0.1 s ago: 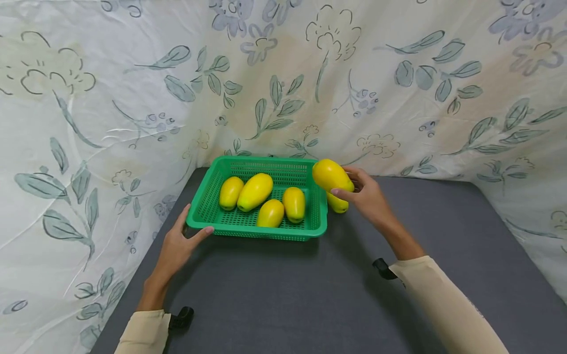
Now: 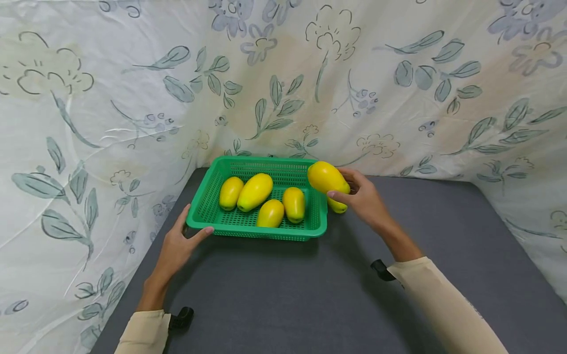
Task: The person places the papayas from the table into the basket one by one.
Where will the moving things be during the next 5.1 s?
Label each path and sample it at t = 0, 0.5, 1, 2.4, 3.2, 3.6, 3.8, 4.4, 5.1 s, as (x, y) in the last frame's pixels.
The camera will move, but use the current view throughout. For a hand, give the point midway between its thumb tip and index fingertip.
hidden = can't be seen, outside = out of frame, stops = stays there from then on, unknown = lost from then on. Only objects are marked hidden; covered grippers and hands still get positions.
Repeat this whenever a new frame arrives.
yellow papaya: (328, 180) (307, 195) (299, 203) (292, 222) stops
right hand: (333, 180) (313, 196) (309, 200) (333, 190) (347, 187) (347, 189) (346, 191) (344, 194) (345, 198)

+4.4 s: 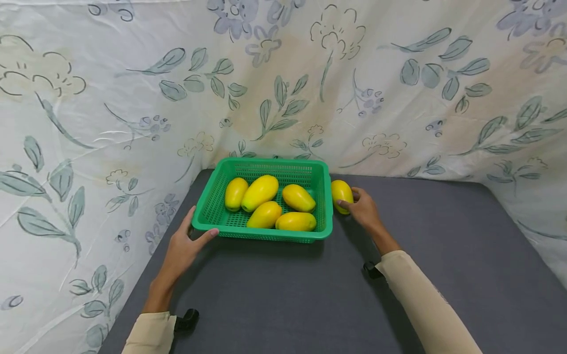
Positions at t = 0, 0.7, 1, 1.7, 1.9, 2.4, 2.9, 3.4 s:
yellow papaya: (343, 197) (343, 199) (348, 198) (347, 186) (343, 184) (322, 187) (302, 199) (292, 201)
right hand: (349, 194) (350, 198) (355, 196) (355, 185) (351, 183) (330, 185) (318, 189) (322, 191)

